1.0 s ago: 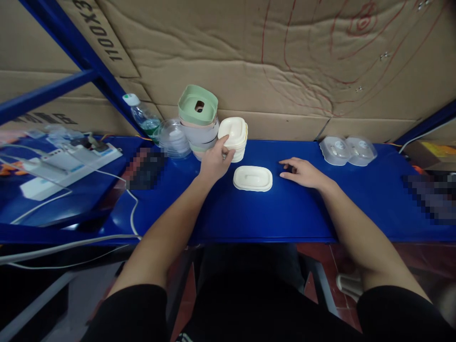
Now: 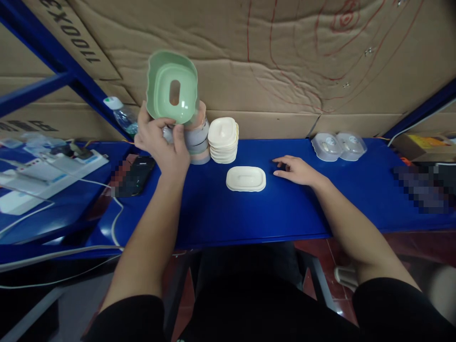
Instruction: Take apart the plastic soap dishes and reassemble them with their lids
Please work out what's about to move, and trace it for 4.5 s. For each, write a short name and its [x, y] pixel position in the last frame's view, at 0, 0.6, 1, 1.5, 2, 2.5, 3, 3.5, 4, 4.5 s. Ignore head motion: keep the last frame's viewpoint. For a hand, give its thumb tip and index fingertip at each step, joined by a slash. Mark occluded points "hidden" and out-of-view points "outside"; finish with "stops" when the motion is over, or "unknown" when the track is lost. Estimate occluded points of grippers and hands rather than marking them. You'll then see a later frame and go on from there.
cream soap dish base: [246, 179] [246, 179] [246, 179] [244, 189] [243, 190] [246, 191] stops
green slotted soap tray: [172, 88] [253, 157] [248, 168] [247, 173] [247, 174] stops
left hand: [183, 127]/[179, 123] [225, 151]/[238, 165] [235, 163]/[236, 161] [235, 172]/[226, 183] [232, 168]/[221, 182] [234, 173]/[222, 183] [238, 173]/[225, 183] stops
right hand: [273, 173]/[270, 162] [270, 166]/[268, 158] [260, 178]/[271, 184] [260, 187]/[277, 187] [260, 187]/[275, 186] [261, 190]/[275, 187] [263, 191]/[273, 185] [263, 190]/[273, 185] [263, 191]/[273, 185] [263, 187]/[273, 185]

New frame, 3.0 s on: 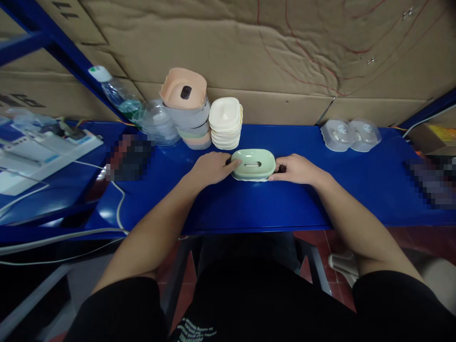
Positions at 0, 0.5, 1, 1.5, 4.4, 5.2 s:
left hand: [241, 161]/[226, 170] [242, 160]/[228, 170] [242, 162]/[230, 167] [241, 158]/[229, 168] [241, 156]/[235, 157] [216, 132]/[208, 121]
right hand: [266, 180]/[277, 175] [267, 180]/[277, 174] [267, 180]/[277, 175] [267, 176]/[277, 175] [328, 113]/[311, 102] [271, 154]/[267, 144]

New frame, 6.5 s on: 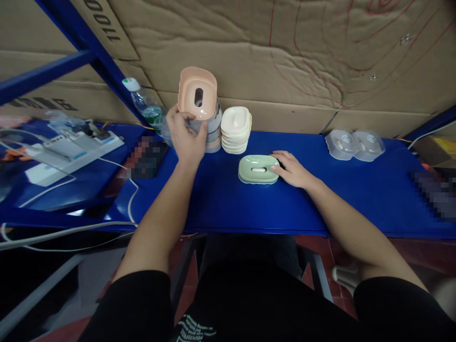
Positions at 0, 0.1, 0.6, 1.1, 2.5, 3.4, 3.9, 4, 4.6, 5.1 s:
peach slotted soap tray: [198, 94] [195, 93] [193, 87] [184, 72] [258, 133] [238, 115] stops
left hand: [206, 123]/[195, 114] [206, 121]/[192, 116] [206, 121]/[191, 113] [204, 122]/[193, 121] [240, 142]/[240, 144] [239, 137]/[235, 122] [221, 124]/[207, 109] [221, 123]/[206, 109] [183, 127]/[181, 126] [182, 121]/[177, 122]
right hand: [270, 167]/[266, 157] [270, 168]/[266, 156] [268, 170]/[265, 155] [268, 170]/[265, 155] [279, 158]/[284, 133] [278, 158]/[279, 145] unknown

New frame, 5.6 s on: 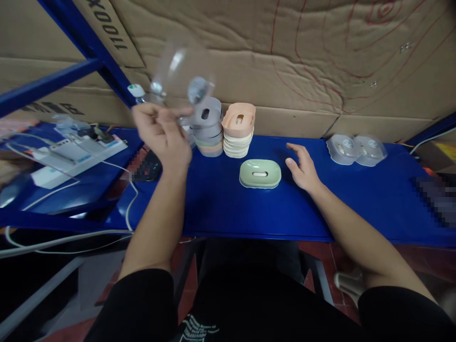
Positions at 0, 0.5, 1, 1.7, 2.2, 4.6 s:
clear soap dish lid: [222, 143] [262, 160] [261, 170] stops
right hand: [286, 160]/[285, 144] [275, 174]/[277, 143] [271, 187]/[273, 161] [270, 190]/[270, 158] [270, 188]/[269, 155] [313, 176]/[322, 123]

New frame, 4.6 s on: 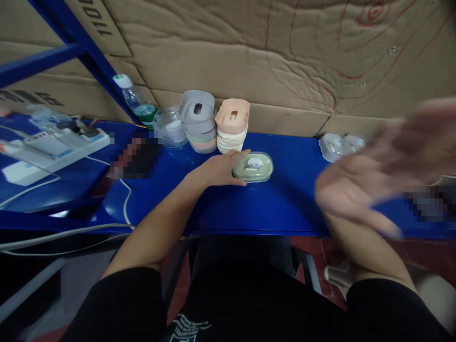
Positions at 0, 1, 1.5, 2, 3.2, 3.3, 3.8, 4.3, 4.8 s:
green slotted soap tray: [253, 167] [250, 166] [250, 167] [251, 167] [251, 168] [252, 168] [264, 163] [309, 143] [312, 146]
clear soap dish lid: [254, 164] [251, 164] [251, 164] [252, 164] [252, 165] [253, 165] [265, 160] [310, 140] [314, 142]
left hand: [246, 185]/[248, 150] [244, 182]/[246, 149] [242, 183]/[246, 150] [243, 180]/[247, 150] [240, 184]/[245, 151] [241, 184]/[246, 150] [245, 180]/[246, 150] [244, 180]/[245, 156] [232, 146]/[229, 127]
right hand: [303, 173]/[313, 121] [257, 182]/[260, 146] [258, 183]/[260, 147] [260, 183]/[261, 149] [260, 184]/[258, 153] [260, 185]/[259, 152] [269, 178]/[267, 153] [293, 155]/[302, 141] [270, 170]/[270, 154]

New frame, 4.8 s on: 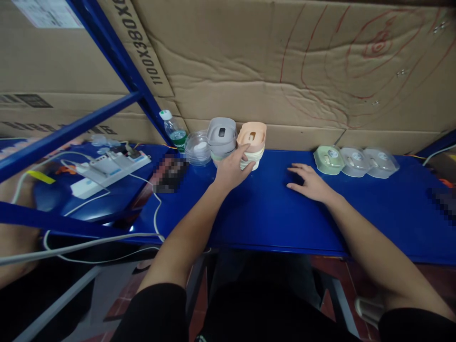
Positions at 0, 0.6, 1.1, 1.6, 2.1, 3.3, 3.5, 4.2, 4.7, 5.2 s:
peach slotted soap tray: [252, 137] [265, 132] [285, 172] [280, 189] [279, 189] [278, 189] [278, 189] [256, 188] stops
left hand: [252, 162]/[249, 146] [254, 161]/[247, 155] [272, 182]/[265, 176] [265, 183]/[253, 190] [196, 142]/[197, 140] [217, 144]/[215, 140] [215, 142]/[214, 139] [247, 157]/[249, 148] [250, 159]/[257, 157] [246, 154]/[253, 151]
right hand: [288, 185]/[287, 169] [286, 189]/[283, 170] [298, 173]/[297, 158] [287, 181]/[305, 191] [290, 178]/[296, 184] [287, 182]/[289, 182] [286, 183]/[289, 183] [285, 183]/[280, 175] [286, 184]/[283, 177] [277, 196]/[272, 182]

